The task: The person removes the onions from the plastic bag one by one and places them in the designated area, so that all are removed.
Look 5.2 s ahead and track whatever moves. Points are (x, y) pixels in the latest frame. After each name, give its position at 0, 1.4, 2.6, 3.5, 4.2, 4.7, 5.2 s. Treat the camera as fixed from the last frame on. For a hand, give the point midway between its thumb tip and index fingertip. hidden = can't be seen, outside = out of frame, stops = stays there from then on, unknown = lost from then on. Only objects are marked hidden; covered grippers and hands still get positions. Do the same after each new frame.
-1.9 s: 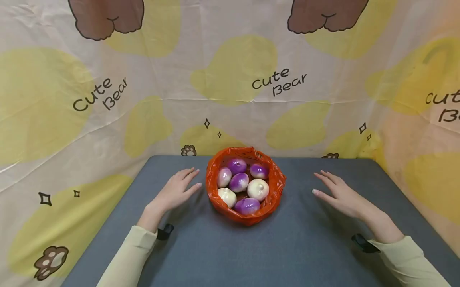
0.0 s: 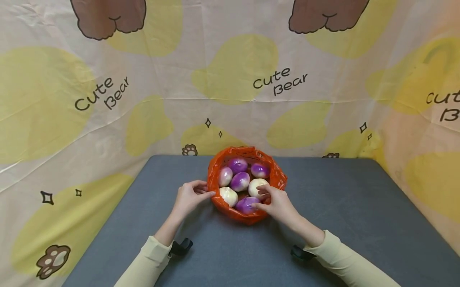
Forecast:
purple onion: (249, 205) (246, 207) (256, 196) (276, 185) (295, 179) (311, 178) (315, 180)
right hand: (252, 198) (245, 206) (255, 195) (278, 184) (298, 178) (314, 178) (318, 179)

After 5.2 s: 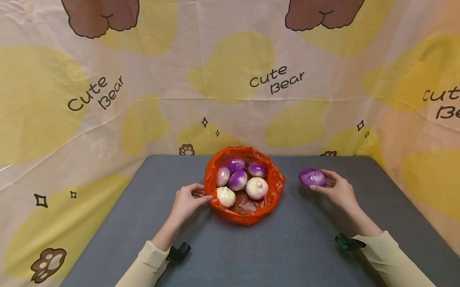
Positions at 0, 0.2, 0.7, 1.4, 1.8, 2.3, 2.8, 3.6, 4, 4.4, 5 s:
purple onion: (312, 179) (311, 178) (306, 176) (303, 177) stops
right hand: (315, 178) (313, 177) (308, 175) (304, 174) (303, 173) (303, 172) (308, 172) (297, 170) (278, 170) (263, 173) (260, 180)

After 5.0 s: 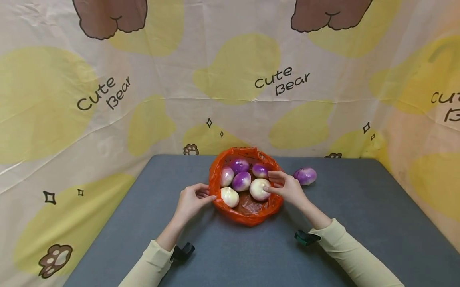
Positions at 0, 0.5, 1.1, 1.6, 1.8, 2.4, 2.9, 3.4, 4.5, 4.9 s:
white onion with purple base: (260, 189) (261, 188) (260, 189) (260, 190) (259, 191) (262, 189) (265, 188) (274, 186) (301, 180) (312, 178)
right hand: (264, 181) (263, 184) (259, 188) (258, 190) (257, 190) (258, 188) (262, 187) (271, 185) (300, 179) (312, 177)

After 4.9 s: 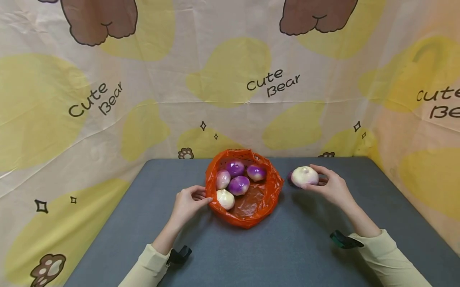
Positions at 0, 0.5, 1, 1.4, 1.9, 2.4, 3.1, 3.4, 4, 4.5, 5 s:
white onion with purple base: (305, 177) (318, 175) (327, 177) (330, 177) (328, 177) (324, 178) stops
right hand: (305, 176) (319, 173) (327, 176) (331, 175) (328, 174) (324, 174) (322, 176) stops

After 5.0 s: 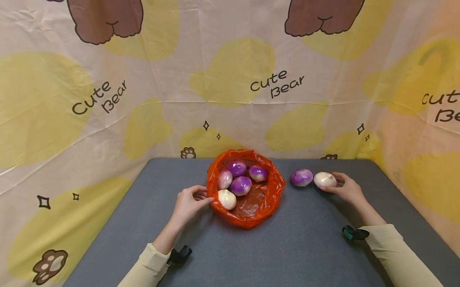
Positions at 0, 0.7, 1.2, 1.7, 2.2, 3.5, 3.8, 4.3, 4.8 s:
right hand: (326, 180) (326, 169) (300, 165) (274, 168) (257, 174) (239, 183) (239, 183) (240, 183) (247, 180)

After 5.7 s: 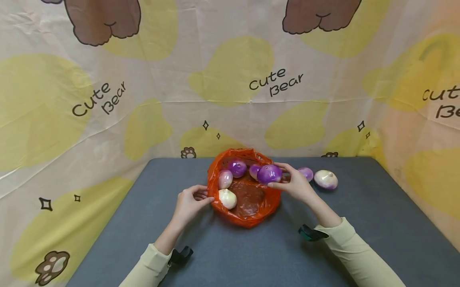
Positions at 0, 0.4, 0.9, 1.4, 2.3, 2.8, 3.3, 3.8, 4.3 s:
purple onion: (270, 175) (281, 173) (296, 171) (312, 172) (339, 175) (349, 176) (356, 180) (355, 183) (354, 184)
right hand: (269, 174) (281, 172) (297, 171) (313, 171) (340, 175) (351, 176) (357, 179) (356, 182) (355, 182)

